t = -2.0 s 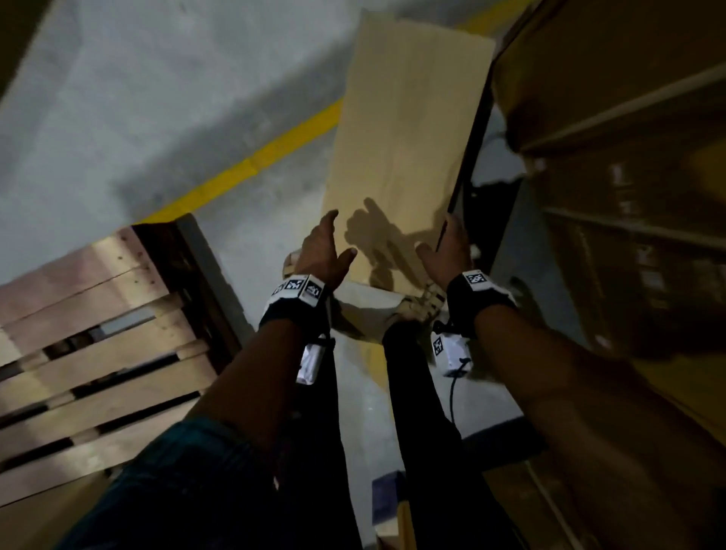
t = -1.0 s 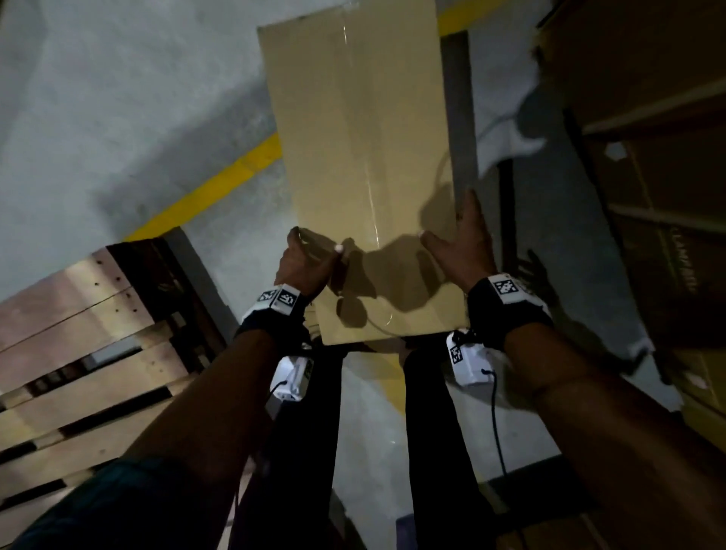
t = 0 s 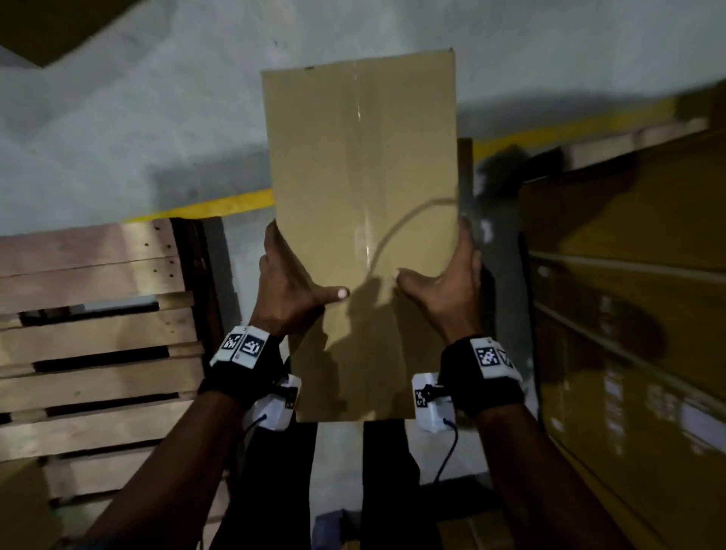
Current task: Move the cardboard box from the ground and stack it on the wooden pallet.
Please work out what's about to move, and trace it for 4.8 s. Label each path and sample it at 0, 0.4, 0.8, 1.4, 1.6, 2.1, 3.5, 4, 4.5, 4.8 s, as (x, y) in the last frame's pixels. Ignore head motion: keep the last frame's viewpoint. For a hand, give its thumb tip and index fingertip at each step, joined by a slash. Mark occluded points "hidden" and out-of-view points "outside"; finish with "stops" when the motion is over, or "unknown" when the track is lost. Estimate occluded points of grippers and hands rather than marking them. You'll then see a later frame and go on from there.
long taped cardboard box: (363, 232) (151, 15) hidden hidden hidden outside outside outside outside outside
left hand: (348, 285)/(279, 220) (101, 256)/outside unknown
right hand: (405, 271)/(466, 216) (287, 186)/outside unknown

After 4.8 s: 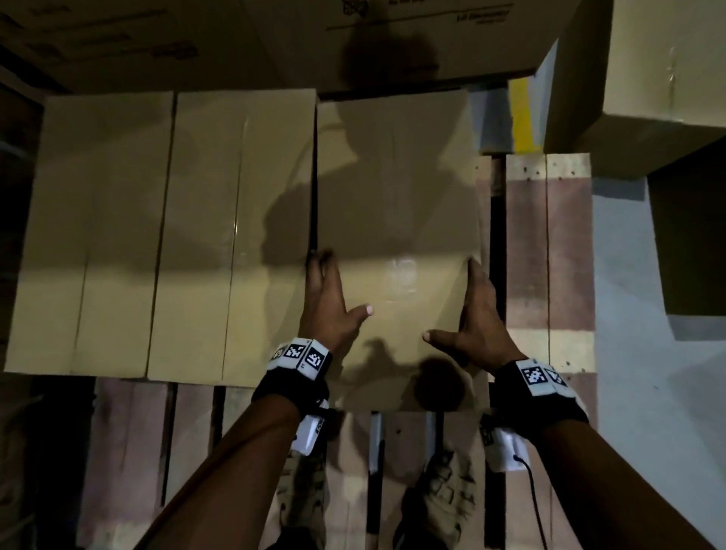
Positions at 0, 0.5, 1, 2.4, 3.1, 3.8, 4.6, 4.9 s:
long taped cardboard box: (397, 249) (401, 235) (396, 228) (384, 229) (384, 229) (384, 229) hidden hidden
left hand: (371, 306)/(326, 249) (355, 417)/(349, 320) (308, 382)/(324, 316) outside unknown
right hand: (422, 334)/(474, 260) (428, 419)/(457, 329) (416, 404)/(449, 327) outside unknown

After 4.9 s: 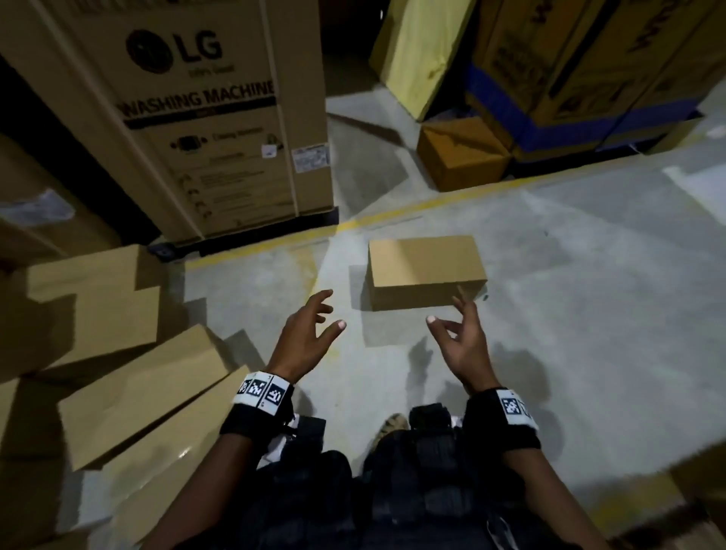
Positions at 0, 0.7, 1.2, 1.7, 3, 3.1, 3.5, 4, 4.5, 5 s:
long taped cardboard box: (425, 270) (425, 270) (425, 270) (427, 275) (406, 259) (406, 260) (410, 258) (446, 218) (484, 164) (575, 227)
left hand: (342, 321)/(331, 291) (387, 224)/(385, 207) (412, 239)/(409, 224) (395, 257)/(399, 242) (394, 239)/(386, 237) (394, 243)/(386, 236) (405, 238)/(394, 223) (417, 188)/(416, 159) (427, 123)/(442, 80) (492, 155)/(537, 96)
right hand: (431, 319)/(458, 289) (446, 242)/(465, 238) (440, 255)/(455, 257) (421, 262)/(439, 271) (413, 259)/(435, 262) (414, 260)/(435, 262) (418, 248)/(439, 254) (436, 194)/(472, 190) (452, 131)/(505, 122) (509, 177)/(585, 177)

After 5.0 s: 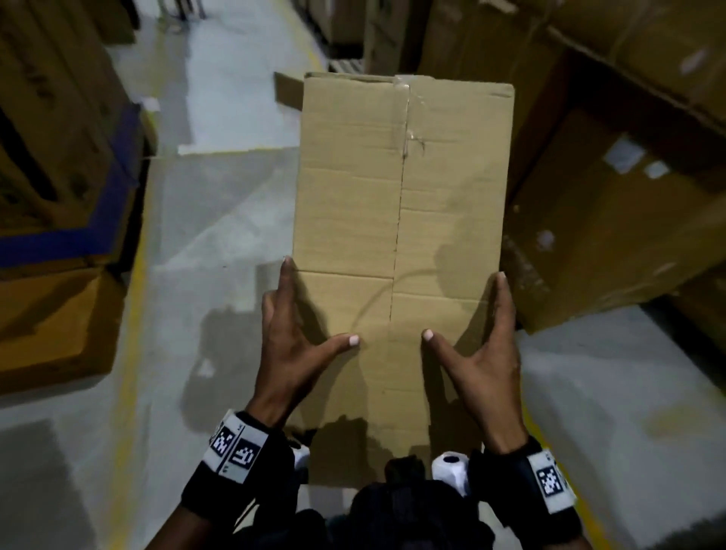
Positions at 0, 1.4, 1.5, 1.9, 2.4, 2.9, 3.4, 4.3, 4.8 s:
long taped cardboard box: (397, 272) outside outside outside outside outside outside outside outside
left hand: (355, 340)/(282, 258) outside outside outside outside outside outside outside outside
right hand: (427, 333)/(502, 271) outside outside outside outside outside outside outside outside

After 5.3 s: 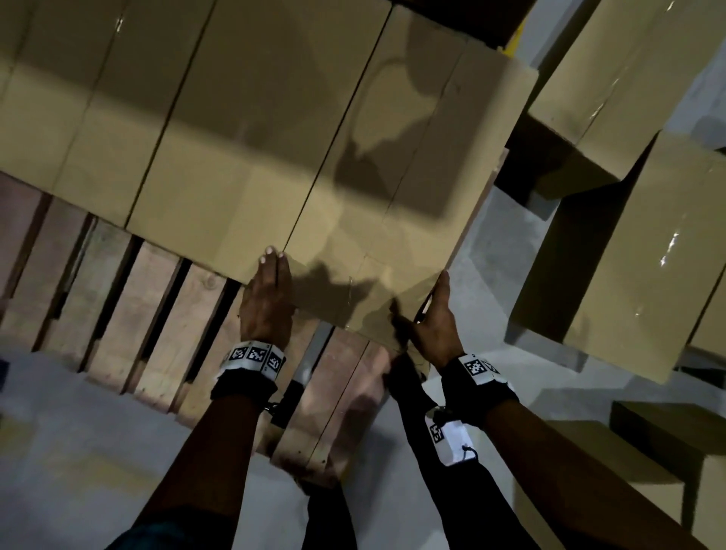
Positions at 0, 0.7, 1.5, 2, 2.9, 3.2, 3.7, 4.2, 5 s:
long taped cardboard box: (607, 476) (607, 476) (607, 476) (607, 476) (607, 476) (607, 476) (607, 476) (562, 484) (525, 499)
left hand: (284, 323)/(278, 264) (330, 385)/(317, 333) unknown
right hand: (394, 314)/(440, 270) (395, 367)/(461, 315) unknown

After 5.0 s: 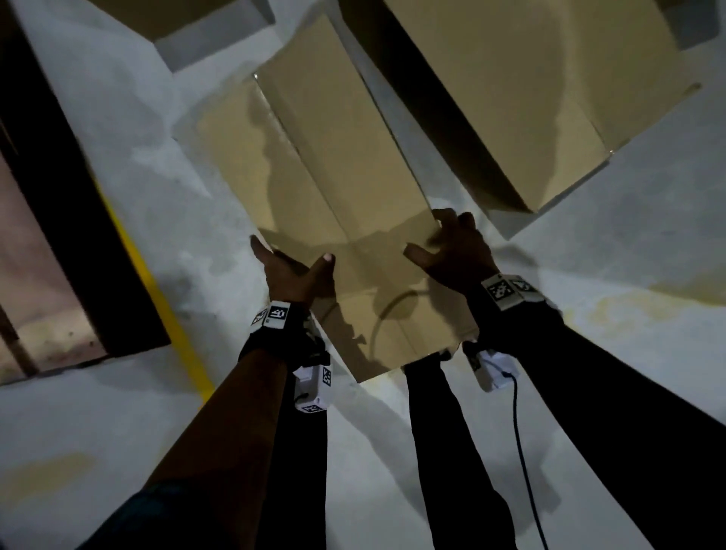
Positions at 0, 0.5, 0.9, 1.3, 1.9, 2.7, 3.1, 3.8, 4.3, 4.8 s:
long taped cardboard box: (338, 215) (313, 223) (175, 268) hidden hidden hidden hidden hidden hidden hidden
left hand: (331, 255)/(251, 241) (322, 283)/(240, 245) (170, 330)/(101, 264) unknown
right hand: (401, 249)/(433, 218) (362, 262)/(402, 183) (230, 288)/(284, 137) unknown

